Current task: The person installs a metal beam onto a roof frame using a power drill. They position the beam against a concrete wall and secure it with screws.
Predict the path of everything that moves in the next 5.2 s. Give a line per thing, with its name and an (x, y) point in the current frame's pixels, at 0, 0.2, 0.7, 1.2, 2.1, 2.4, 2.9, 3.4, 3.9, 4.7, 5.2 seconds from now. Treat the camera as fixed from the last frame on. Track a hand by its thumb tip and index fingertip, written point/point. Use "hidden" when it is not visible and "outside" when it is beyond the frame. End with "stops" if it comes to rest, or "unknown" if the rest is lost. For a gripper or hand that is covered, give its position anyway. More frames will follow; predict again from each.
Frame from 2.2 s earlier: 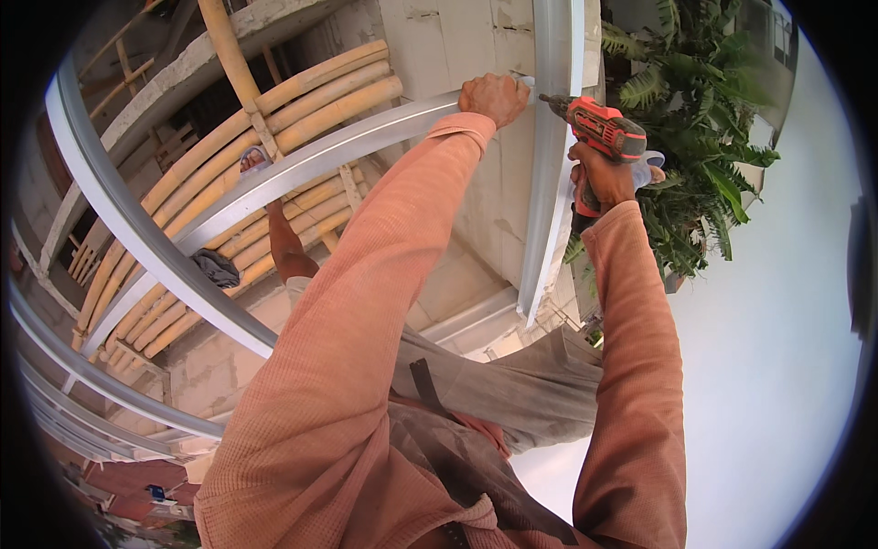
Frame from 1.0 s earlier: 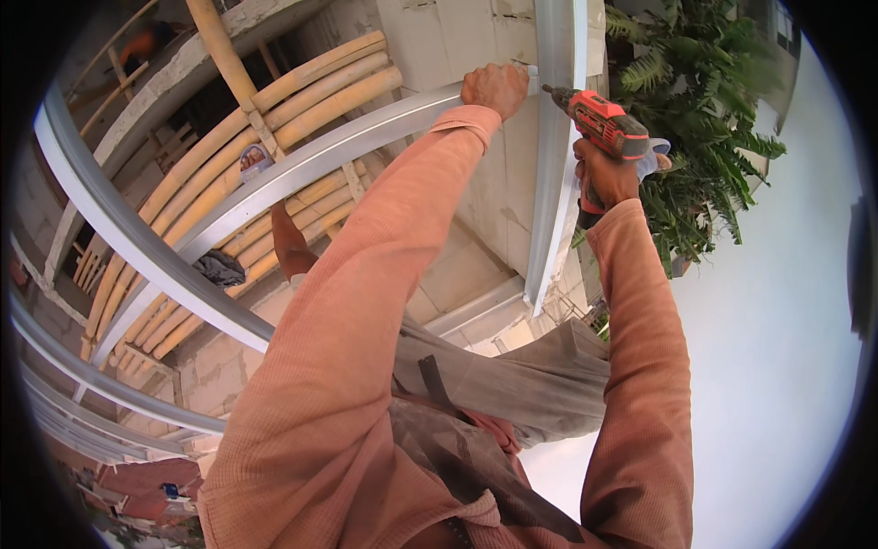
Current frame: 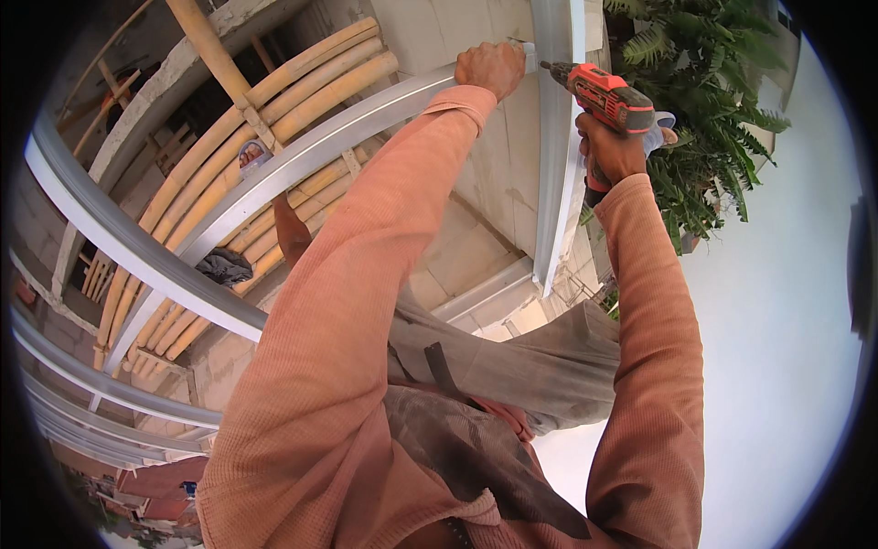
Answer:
red and black cordless drill: (604, 99) (603, 103) (601, 100) (595, 102) (619, 134) (616, 206) (428, 146) (347, 95) (361, 92) (367, 86) (357, 55)
left hand: (524, 49)/(504, 67) (526, 50)/(504, 67) (523, 48)/(503, 65) (521, 51)/(501, 67) (522, 50)/(502, 56) (435, 69)/(416, 45) (212, 283)/(168, 288) (223, 268)/(194, 263) (232, 262)/(200, 253) (234, 254)/(202, 246) (226, 247)/(195, 242)
right hand: (578, 117)/(579, 114) (577, 121)/(579, 119) (575, 119)/(578, 119) (572, 117)/(573, 118) (608, 165)/(611, 140) (602, 234)/(590, 197) (397, 190)/(403, 149) (324, 127)/(334, 102) (333, 115)/(340, 91) (343, 102)/(348, 82) (334, 77)/(338, 57)

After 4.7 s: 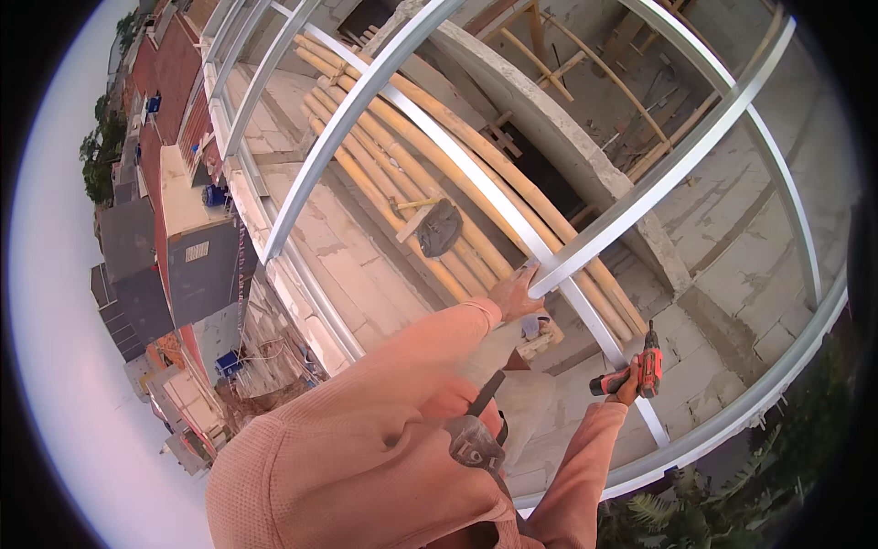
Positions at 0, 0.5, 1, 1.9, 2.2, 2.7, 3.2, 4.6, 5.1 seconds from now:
red and black cordless drill: (645, 368) (656, 354) (652, 362) (535, 384) (537, 346) (535, 350) (560, 346) (578, 391) (574, 397)
left hand: (540, 301)/(533, 263) (547, 295)/(539, 258) (545, 293)/(536, 254) (553, 369)/(558, 373) (546, 325)/(564, 324) (545, 330)/(560, 329) (583, 333)/(587, 335) (611, 400)/(602, 391) (610, 401)/(600, 397)
right hand: (636, 358)/(642, 355) (645, 346)/(651, 340) (642, 353)/(649, 348) (534, 417)/(574, 401) (523, 438)/(525, 430) (516, 420)/(521, 407) (501, 376)/(501, 371) (509, 384)/(507, 385) (513, 391)/(516, 392)

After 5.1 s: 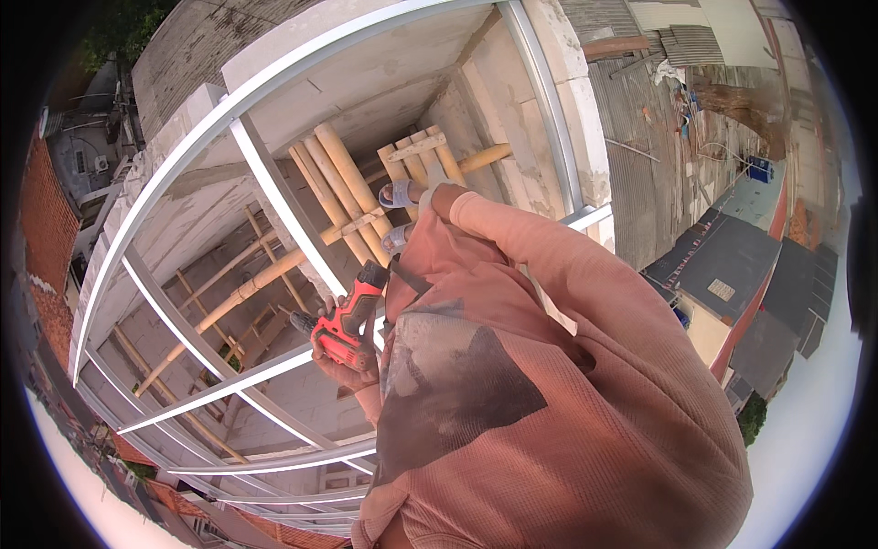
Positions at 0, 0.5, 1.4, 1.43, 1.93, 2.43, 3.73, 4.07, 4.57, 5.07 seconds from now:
red and black cordless drill: (343, 329) (342, 319) (347, 303) (347, 304) (359, 325) (348, 334) (378, 288) (360, 291) (364, 301) (375, 305)
small metal screw: hidden hidden (269, 282) (268, 284) (280, 299) (251, 315) hidden hidden hidden hidden
left hand: (313, 344)/(320, 312) (322, 327)/(324, 298) (367, 315)/(334, 286) (369, 316)/(334, 286) (377, 339)/(346, 296) (343, 348)/(323, 302) (386, 293)/(389, 294) (387, 292)/(392, 296) (383, 301)/(387, 299) (386, 300)/(391, 296)
right hand: (421, 221)/(422, 202) (456, 214)/(457, 202) (263, 276)/(257, 273) (263, 279)/(257, 275) (277, 300)/(269, 293) (318, 304)/(279, 290) (395, 292)/(378, 293) (382, 298)/(383, 289) (379, 306)/(372, 300) (385, 306)/(373, 301)

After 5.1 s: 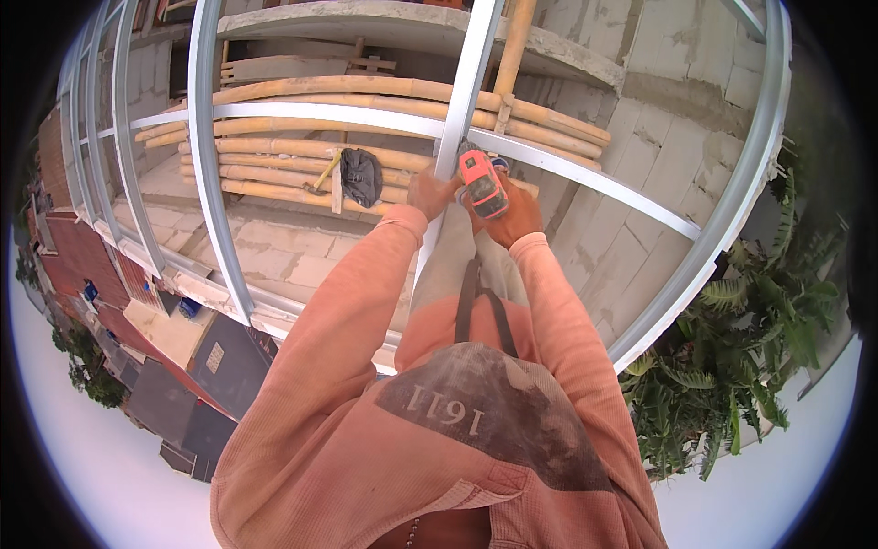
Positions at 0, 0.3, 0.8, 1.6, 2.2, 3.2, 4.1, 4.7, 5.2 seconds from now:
red and black cordless drill: (481, 183) (506, 157) (510, 172) (563, 220) (580, 255) (566, 237) (532, 194) (449, 149) (400, 145)
left hand: (464, 176)/(454, 169) (464, 172)/(455, 156) (476, 185)/(444, 162) (465, 175)/(450, 154) (466, 167)/(452, 151) (478, 168)/(456, 154) (482, 202)/(445, 174) (476, 227)/(442, 216) (461, 223)/(442, 215)
right hand: (477, 202)/(485, 177) (490, 186)/(496, 168) (493, 189)/(503, 165) (548, 234)/(537, 212) (562, 267)/(559, 247) (542, 261)/(540, 236) (504, 223)/(500, 200) (450, 180)/(439, 154) (412, 172)/(402, 154)

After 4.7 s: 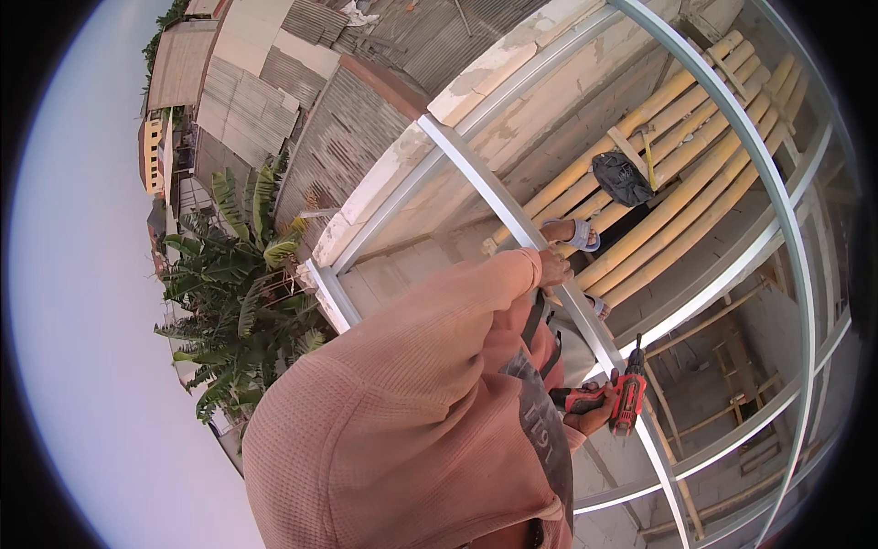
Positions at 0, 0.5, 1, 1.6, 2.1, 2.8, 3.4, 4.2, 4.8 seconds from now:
red and black cordless drill: (621, 398) (645, 384) (655, 371) (656, 319) (621, 284) (620, 307) (580, 222) (468, 154) (432, 148)
left hand: (543, 297)/(565, 271) (557, 297)/(567, 274) (459, 182)/(466, 194) (497, 181)/(492, 189) (487, 176)/(487, 191) (483, 169)/(487, 181) (491, 173)/(485, 181) (511, 161)/(491, 174) (507, 160)/(489, 176)
right hand: (610, 388)/(622, 375) (631, 377)/(640, 362) (637, 368)/(646, 352) (631, 323)/(639, 305) (600, 287)/(608, 275) (600, 315)/(604, 299) (560, 241)/(564, 230) (470, 185)/(473, 163) (442, 165)/(440, 155)

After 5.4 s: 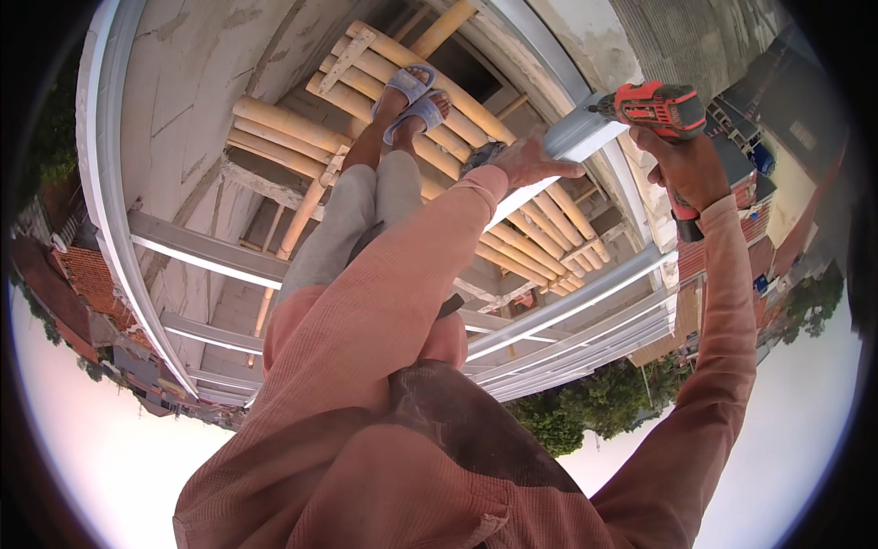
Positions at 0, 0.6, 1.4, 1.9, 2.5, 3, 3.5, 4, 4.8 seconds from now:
red and black cordless drill: (658, 114) (645, 103) (637, 118) (637, 120) (635, 122) (630, 124) (631, 122) (640, 137) (629, 139)
left hand: (580, 174)/(551, 135) (586, 175)/(552, 140) (585, 174)/(548, 133) (584, 174)/(548, 138) (585, 174)/(544, 135) (585, 177)/(544, 137) (565, 47)/(556, 61) (561, 39)/(551, 57) (553, 32)/(553, 50)
right hand: (637, 132)/(638, 131) (627, 130)/(630, 134) (602, 134)/(608, 129) (601, 136)/(608, 132) (601, 138)/(607, 131) (612, 148)/(617, 147) (619, 149)/(626, 145) (626, 157)/(633, 150) (630, 156)/(633, 135)

